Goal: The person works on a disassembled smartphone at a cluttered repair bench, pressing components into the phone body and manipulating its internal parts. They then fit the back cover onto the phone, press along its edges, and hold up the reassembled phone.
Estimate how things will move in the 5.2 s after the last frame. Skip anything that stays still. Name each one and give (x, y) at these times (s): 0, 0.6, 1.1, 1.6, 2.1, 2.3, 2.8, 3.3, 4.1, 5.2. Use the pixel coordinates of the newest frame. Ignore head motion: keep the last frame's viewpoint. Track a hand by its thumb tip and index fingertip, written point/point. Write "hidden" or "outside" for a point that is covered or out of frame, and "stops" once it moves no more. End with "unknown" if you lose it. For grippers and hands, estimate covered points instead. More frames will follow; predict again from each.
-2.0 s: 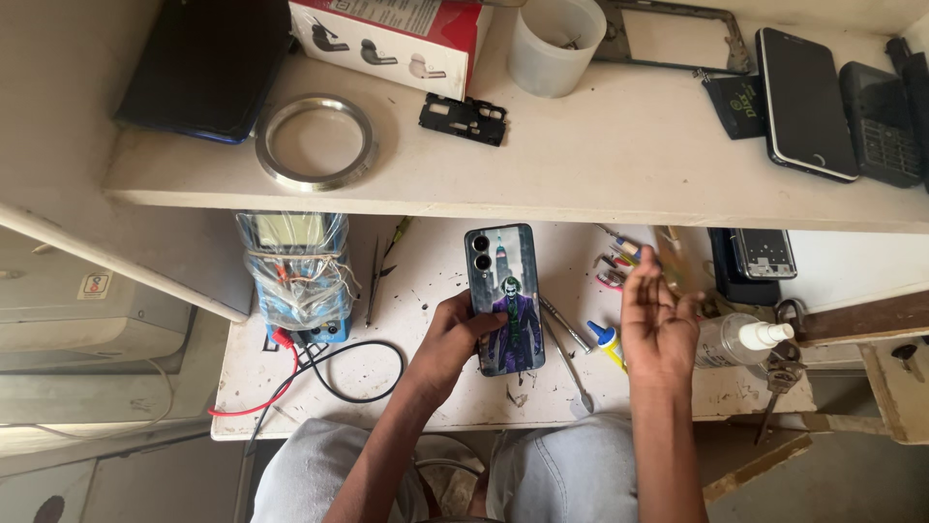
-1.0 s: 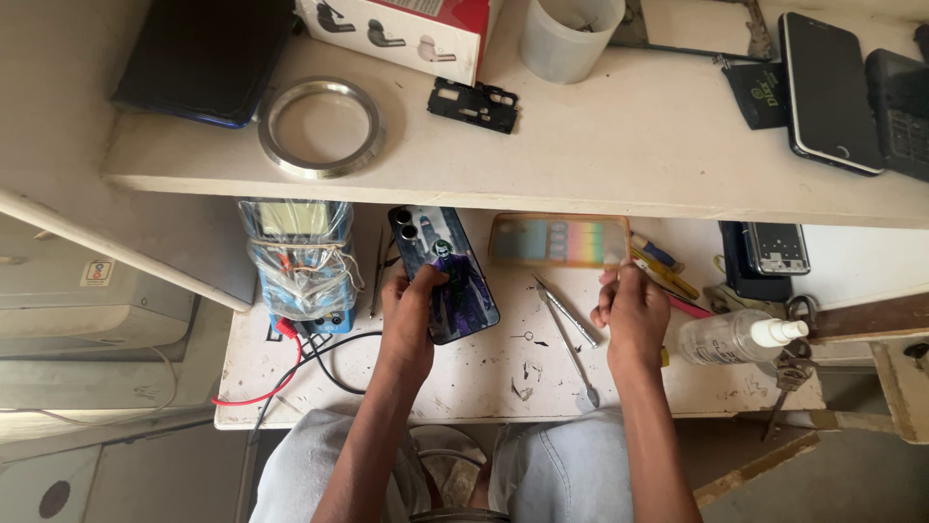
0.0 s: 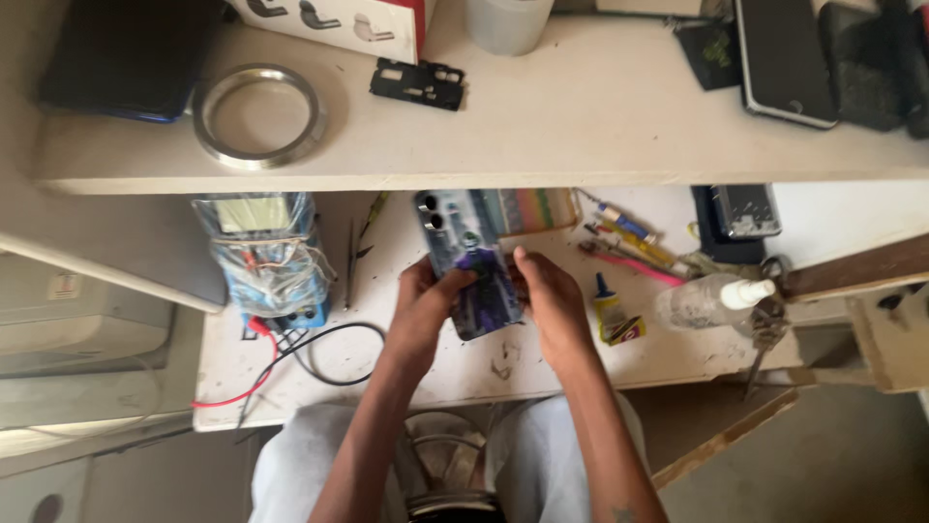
smartphone with Joker-print back: (469, 263) (485, 251) (481, 252) (506, 250) (517, 258) (515, 268) (516, 271) (521, 266) (492, 247) (482, 250)
left hand: (467, 271)/(472, 267) (461, 226)/(469, 205) (477, 218)/(493, 228) (477, 224)/(500, 219) (472, 232)/(492, 235) (471, 237)/(482, 220) (474, 235)/(482, 242) (488, 245)/(498, 229) (459, 222)/(471, 202) (478, 235)/(498, 199)
right hand: (522, 254)/(511, 264) (522, 247)/(500, 239) (496, 266)/(496, 222) (524, 239)/(519, 241) (531, 227)/(537, 258) (532, 231)/(533, 261) (527, 235)/(535, 265) (541, 224)/(526, 240) (515, 255)/(502, 234) (469, 296)/(490, 209)

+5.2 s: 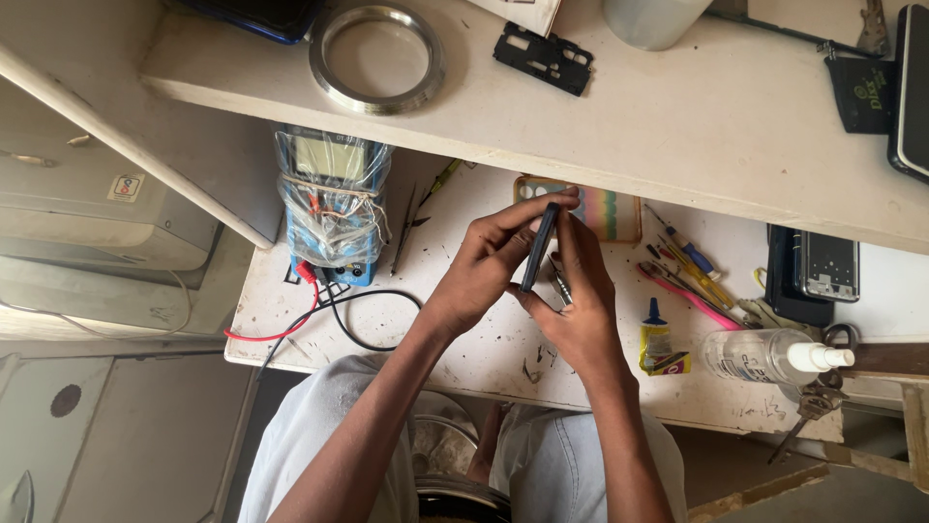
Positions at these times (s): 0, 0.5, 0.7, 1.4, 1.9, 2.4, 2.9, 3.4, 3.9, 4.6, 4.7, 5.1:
smartphone with Joker-print back: (540, 247) (532, 242) (518, 228) (522, 227) (539, 235) (540, 256) (546, 265) (549, 282) (557, 271) (553, 278) (551, 277) (565, 274)
small metal SIM ejector pin: hidden hidden hidden (550, 319) hidden hidden hidden hidden hidden hidden hidden (632, 262)
left hand: (542, 231)/(571, 198) (535, 226)/(558, 201) (550, 247)/(553, 203) (531, 252)/(554, 197) (534, 263)/(563, 213) (536, 271)/(565, 222) (541, 281)/(573, 237) (559, 291)/(587, 252) (548, 285)/(586, 243) (551, 285)/(583, 249) stops
right hand: (513, 290)/(560, 207) (504, 288)/(557, 207) (503, 296)/(549, 213) (553, 323)/(557, 312) (567, 315)/(577, 307) (581, 239)/(571, 222) (588, 256)/(578, 248) (587, 277)/(573, 256) (594, 265)/(596, 257) (588, 280)/(584, 266) (580, 277)/(581, 261) (652, 263)/(652, 254)

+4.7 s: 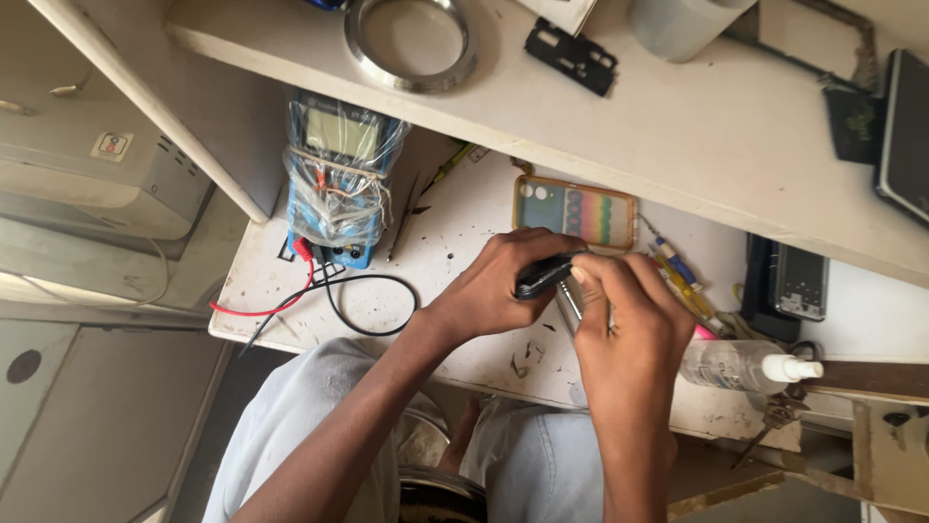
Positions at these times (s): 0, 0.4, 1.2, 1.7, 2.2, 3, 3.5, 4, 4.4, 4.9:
smartphone with Joker-print back: (547, 275) (560, 273) (561, 273) (522, 247) (582, 282) (585, 315) (580, 311) (580, 324) (583, 316) (570, 272)
small metal SIM ejector pin: hidden (630, 265) (609, 280) hidden hidden hidden hidden hidden hidden hidden
left hand: (548, 282)/(580, 247) (552, 284)/(586, 250) (555, 283)/(589, 250) (532, 208)/(530, 177) (535, 212)/(551, 207) (516, 266)/(514, 264) (513, 257)/(498, 249) (475, 243)/(461, 241) (501, 248)/(495, 242) (558, 251)/(542, 187)
right hand: (579, 276)/(582, 260) (649, 267)/(649, 258) (625, 281)/(620, 278) (514, 323)/(566, 247) (631, 290)/(566, 266) (624, 303)/(564, 311) (615, 299)/(561, 304) (614, 308)/(564, 321) (631, 306)/(564, 311) (574, 312)/(574, 252)

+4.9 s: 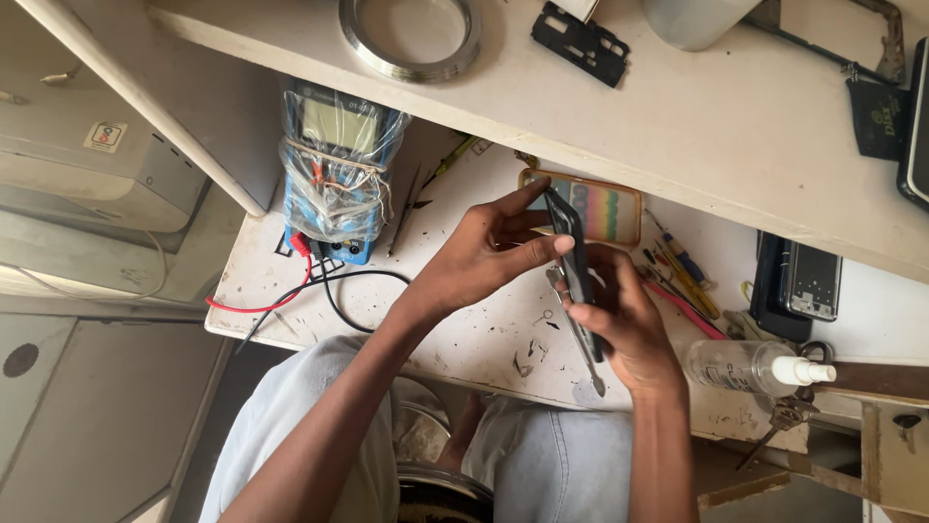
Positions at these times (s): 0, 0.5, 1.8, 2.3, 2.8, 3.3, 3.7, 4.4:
smartphone with Joker-print back: (575, 269) (569, 258) (563, 251) (573, 249) (588, 250) (586, 249) (575, 244) (554, 261)
left hand: (562, 248)/(547, 181) (537, 227)/(553, 198) (549, 234)/(558, 226) (554, 247)/(553, 255) (547, 257)/(544, 266) (550, 251)/(543, 266) (537, 211)/(526, 214) (540, 253)/(559, 215)
right hand: (578, 310)/(579, 247) (531, 293)/(576, 233) (522, 288)/(563, 222) (525, 288)/(579, 224) (531, 284)/(597, 227) (533, 283)/(604, 231) (527, 269)/(597, 243) (512, 280)/(581, 227)

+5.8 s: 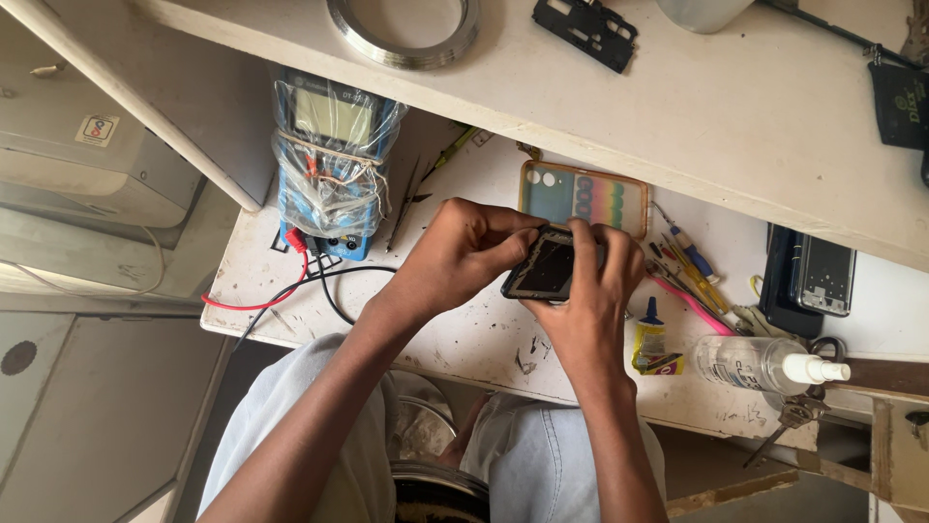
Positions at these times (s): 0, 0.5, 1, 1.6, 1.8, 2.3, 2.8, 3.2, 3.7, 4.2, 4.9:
smartphone with Joker-print back: (552, 266) (544, 269) (561, 257) (559, 257) (554, 257) (576, 254) (574, 266) (591, 253) (582, 258) (594, 263) (611, 264)
left hand: (526, 244)/(547, 233) (512, 240)/(524, 228) (528, 251)/(540, 238) (530, 258)/(528, 246) (525, 251)/(527, 249) (530, 270)/(550, 254) (532, 257)/(541, 260) (539, 267)/(556, 258) (536, 270)/(541, 267) (552, 277)/(555, 271) (560, 303)/(574, 278)
right hand: (521, 291)/(573, 220) (520, 298)/(566, 227) (533, 273)/(591, 215) (527, 277)/(587, 219) (526, 278)/(585, 220) (536, 283)/(604, 220) (538, 277)/(614, 224) (545, 267)/(623, 221) (541, 274)/(614, 219) (551, 275)/(626, 224) (571, 281)/(644, 227)

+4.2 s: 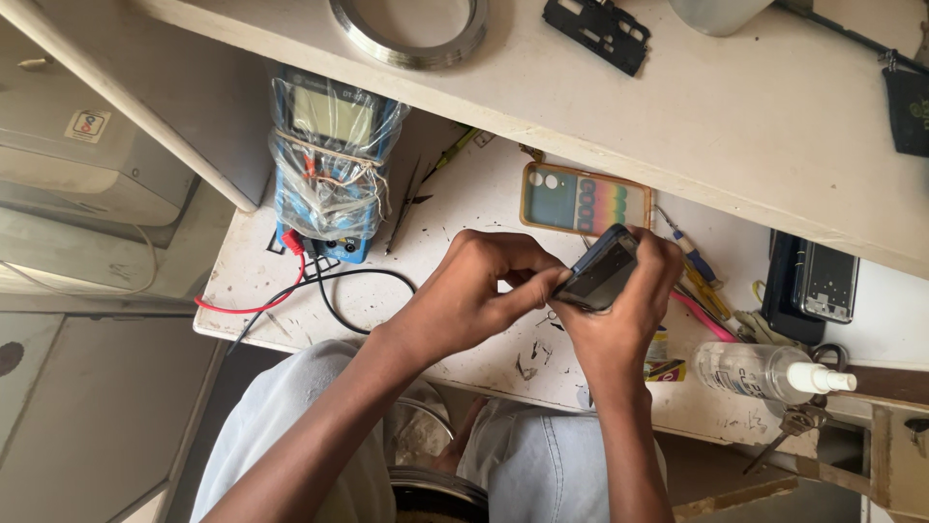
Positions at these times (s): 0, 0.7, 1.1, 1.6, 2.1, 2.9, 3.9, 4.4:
left hand: (554, 282)/(557, 276) (563, 309)/(577, 283) (559, 302)/(564, 283) (547, 288)/(535, 281) (554, 288)/(564, 262) (536, 284)/(543, 275) (549, 267)/(552, 262) (541, 279)/(551, 261)
right hand: (551, 278)/(629, 228) (572, 285)/(648, 232) (565, 281)/(642, 231) (557, 274)/(625, 230) (559, 276)/(630, 231) (544, 277)/(617, 231) (528, 269)/(612, 237) (527, 274)/(607, 241)

